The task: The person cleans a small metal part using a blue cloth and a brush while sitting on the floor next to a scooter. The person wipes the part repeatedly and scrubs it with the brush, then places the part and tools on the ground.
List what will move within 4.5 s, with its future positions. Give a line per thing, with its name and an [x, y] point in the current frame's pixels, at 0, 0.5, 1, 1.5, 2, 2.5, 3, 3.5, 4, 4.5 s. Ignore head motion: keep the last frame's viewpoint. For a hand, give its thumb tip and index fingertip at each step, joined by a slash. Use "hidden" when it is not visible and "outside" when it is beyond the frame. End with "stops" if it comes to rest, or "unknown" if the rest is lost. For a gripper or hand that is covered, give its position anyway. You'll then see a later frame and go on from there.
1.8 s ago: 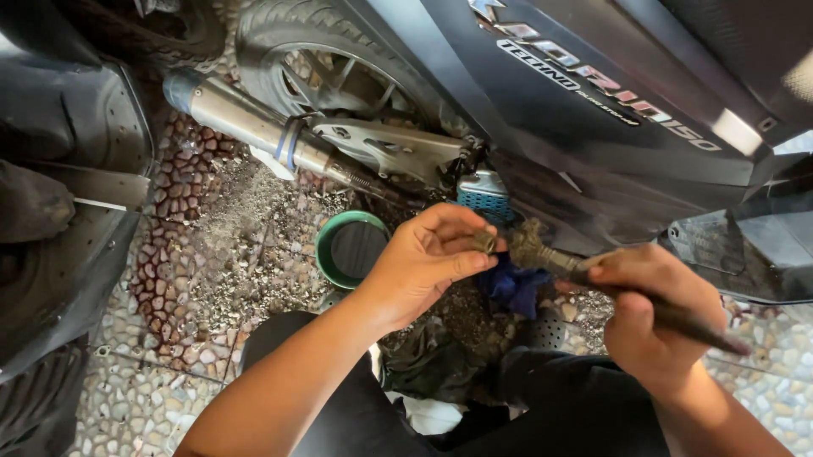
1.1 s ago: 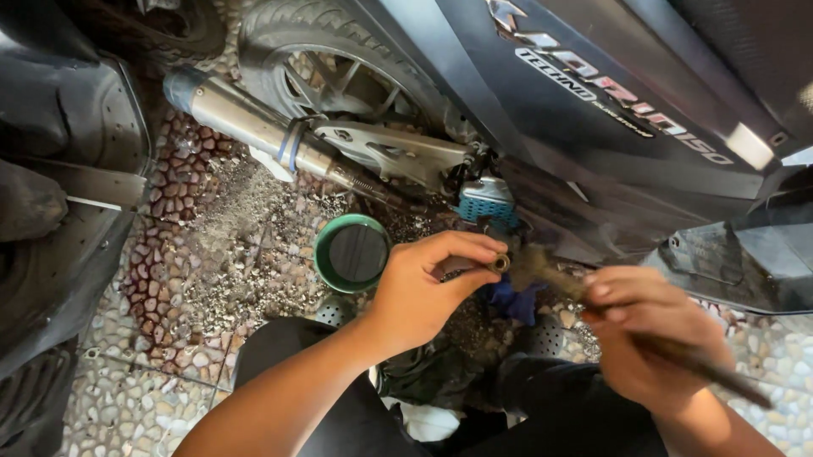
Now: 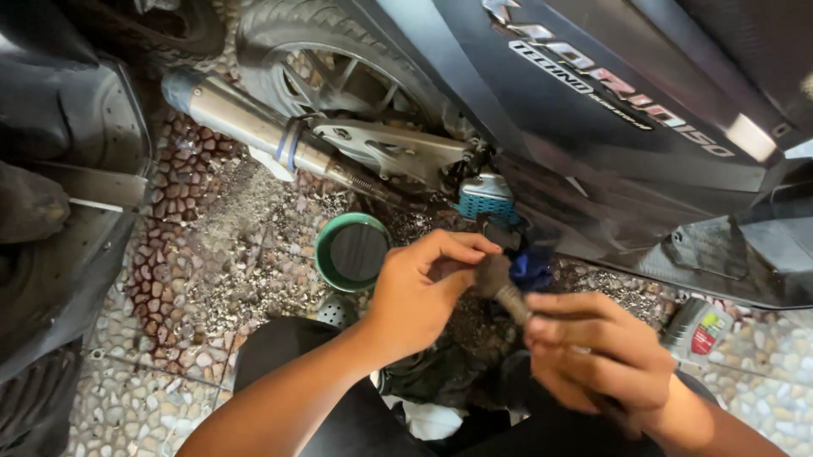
small metal nut: [492, 265] [491, 266] [487, 266] [483, 266] [476, 262] [494, 269] [491, 270] [488, 272] [485, 268] [490, 276]
dark-handled paint brush: [556, 345] [629, 357] [566, 349] [596, 352] [642, 334] [610, 346] [548, 341] [593, 354] [628, 261] [633, 299]
left hand: [479, 273]/[478, 263] [478, 273]/[477, 262] [483, 289]/[477, 277] [474, 278]/[468, 265] [464, 270]/[460, 256] [472, 277]/[488, 253] [471, 280]/[484, 259] [475, 278]/[485, 256] [478, 285]/[487, 253] [487, 296]/[491, 264]
right hand: [531, 343]/[553, 348] [587, 321]/[615, 337] [548, 361]/[565, 358] [558, 345]/[579, 356] [600, 297]/[630, 309] [569, 340]/[599, 357] [554, 374]/[548, 361] [585, 383]/[595, 363] [630, 256]/[619, 241] [594, 296]/[619, 280]

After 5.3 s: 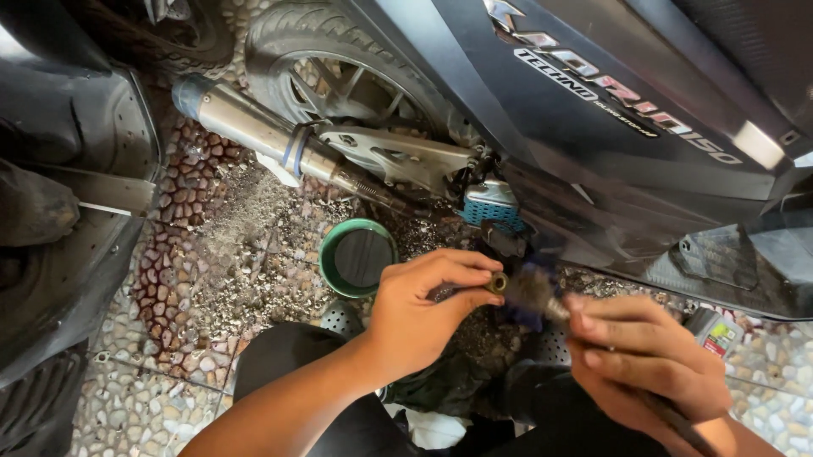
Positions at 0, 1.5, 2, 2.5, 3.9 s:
small metal nut: [498, 283] [491, 264] [492, 267] [500, 283] [493, 259]
dark-handled paint brush: [610, 358] [627, 337] [624, 333] [624, 338] [615, 325]
left hand: [490, 295]/[485, 279] [477, 274]/[482, 255] [478, 275]/[482, 259] [495, 298]/[493, 257] [478, 270]/[490, 247]
right hand: [564, 345]/[591, 346] [575, 305]/[607, 315] [575, 307]/[609, 314] [577, 313]/[611, 318] [572, 298]/[599, 306]

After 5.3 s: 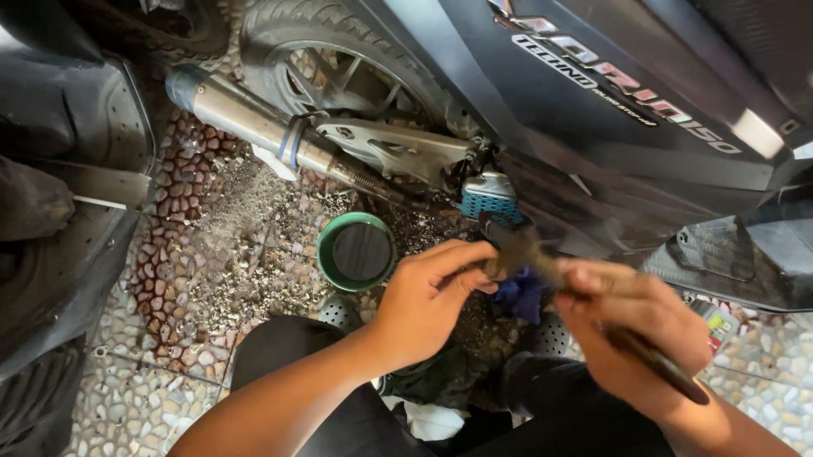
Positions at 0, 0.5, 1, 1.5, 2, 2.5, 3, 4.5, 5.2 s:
small metal nut: [493, 269] [479, 248] [483, 252] [490, 270] [492, 259] stops
dark-handled paint brush: [600, 317] [621, 301] [618, 317] [614, 337] [612, 306] [611, 296] [615, 298] [610, 303] [602, 324]
left hand: [487, 274]/[501, 260] [469, 256]/[489, 235] [478, 260]/[489, 239] [488, 279]/[495, 256] [487, 268]/[501, 245] [490, 269]/[496, 249] [486, 267]/[502, 244] [489, 266]/[500, 246] [481, 271]/[477, 255]
right hand: [562, 300]/[591, 307] [579, 275]/[600, 282] [573, 293]/[605, 297] [568, 330]/[596, 323] [569, 291]/[595, 289] [576, 280]/[597, 282] [571, 283]/[594, 283] [570, 291]/[594, 292] [564, 322]/[584, 319]

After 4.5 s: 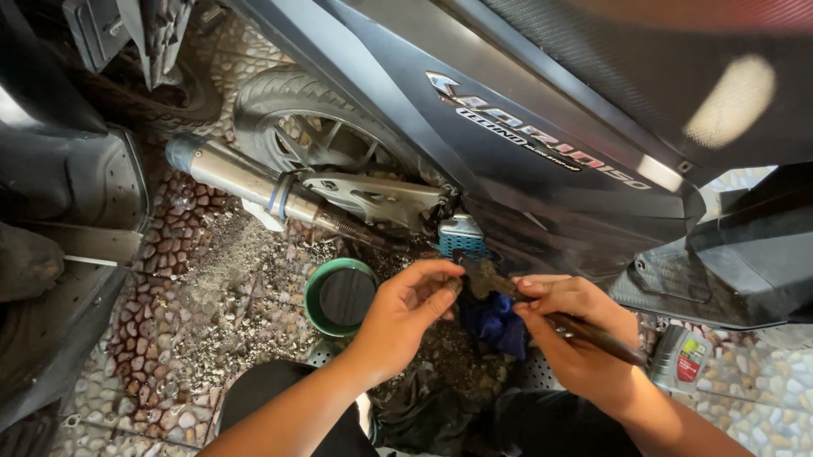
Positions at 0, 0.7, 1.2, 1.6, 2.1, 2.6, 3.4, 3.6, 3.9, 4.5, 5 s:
small metal nut: [453, 284] [456, 284] [459, 293] [452, 286] [460, 301] [447, 261] [402, 255] [375, 258] [364, 260] [375, 264] [379, 270]
dark-handled paint brush: [556, 316] [551, 335] [562, 310] [566, 335] [569, 282] [568, 263] [477, 301] [488, 295] [476, 291] [467, 309] hidden
left hand: [454, 295]/[462, 276] [449, 301]/[444, 286] [453, 302]/[449, 289] [453, 302]/[455, 275] [459, 312]/[463, 293] [445, 271]/[453, 250] [402, 264]/[403, 249] [378, 266]/[382, 252] [367, 269]/[371, 252] [377, 274]/[381, 258] [384, 281]/[387, 264]
right hand: [523, 309]/[539, 306] [520, 337]/[534, 331] [529, 302]/[541, 300] [526, 323]/[545, 321] [545, 280]/[555, 274] [540, 268]/[554, 255] [485, 329]/[478, 306] [484, 304]/[492, 299] [481, 308]/[488, 297] [442, 335]/[441, 326] [432, 352]/[438, 343]

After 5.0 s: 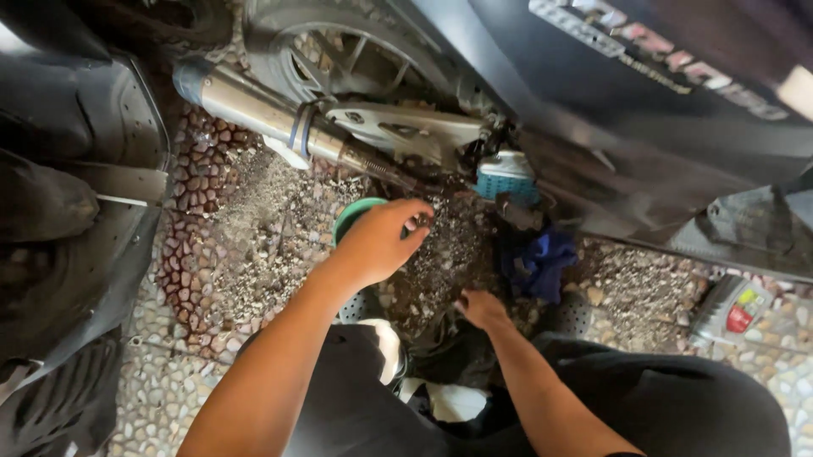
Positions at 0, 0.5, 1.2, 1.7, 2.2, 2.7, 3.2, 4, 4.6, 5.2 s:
small metal nut: [422, 220] [451, 221] [445, 215] [440, 222] [504, 265] [529, 274] [543, 271] hidden hidden hidden
tiny metal fastener: hidden hidden hidden [505, 264] [516, 270] [533, 271] [546, 273] hidden hidden hidden
left hand: [427, 231]/[430, 213] [457, 234]/[460, 214] [454, 227]/[457, 206] [450, 238]/[452, 218] [506, 279]/[503, 253] [536, 296]/[534, 278] [534, 283]/[543, 261] [538, 297]/[544, 270] [540, 324]/[564, 302] [545, 320]/[570, 294]
right hand: [461, 301]/[467, 292] [438, 315]/[443, 300] [453, 312]/[452, 310] [506, 276]/[502, 271] [528, 275]/[511, 270] [537, 276]/[525, 265] [559, 261]/[539, 251] [541, 279]/[535, 263] [541, 301]/[523, 295] [553, 297]/[534, 287]

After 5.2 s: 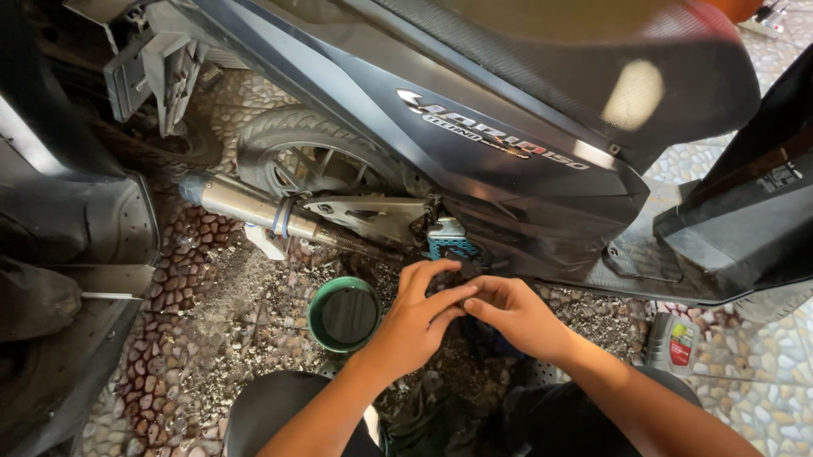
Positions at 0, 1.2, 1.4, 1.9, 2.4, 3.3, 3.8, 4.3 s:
small metal nut: hidden hidden [463, 302] [437, 280] [421, 278] [440, 251] [452, 254] [465, 256]
dark-handled paint brush: hidden hidden hidden hidden [488, 308] [562, 239] [562, 329] [603, 240]
left hand: [458, 311]/[468, 285] [461, 308]/[469, 281] [462, 308]/[465, 285] [438, 292]/[437, 268] [426, 288]/[425, 268] [441, 262]/[432, 236] [467, 276]/[476, 246] [462, 269]/[465, 243]
right hand: [468, 301]/[456, 298] [469, 301]/[457, 292] [467, 301]/[455, 296] [473, 324]/[467, 330] [482, 318]/[483, 315] [521, 262]/[522, 241] [536, 301]/[555, 297] [555, 243]/[571, 228]

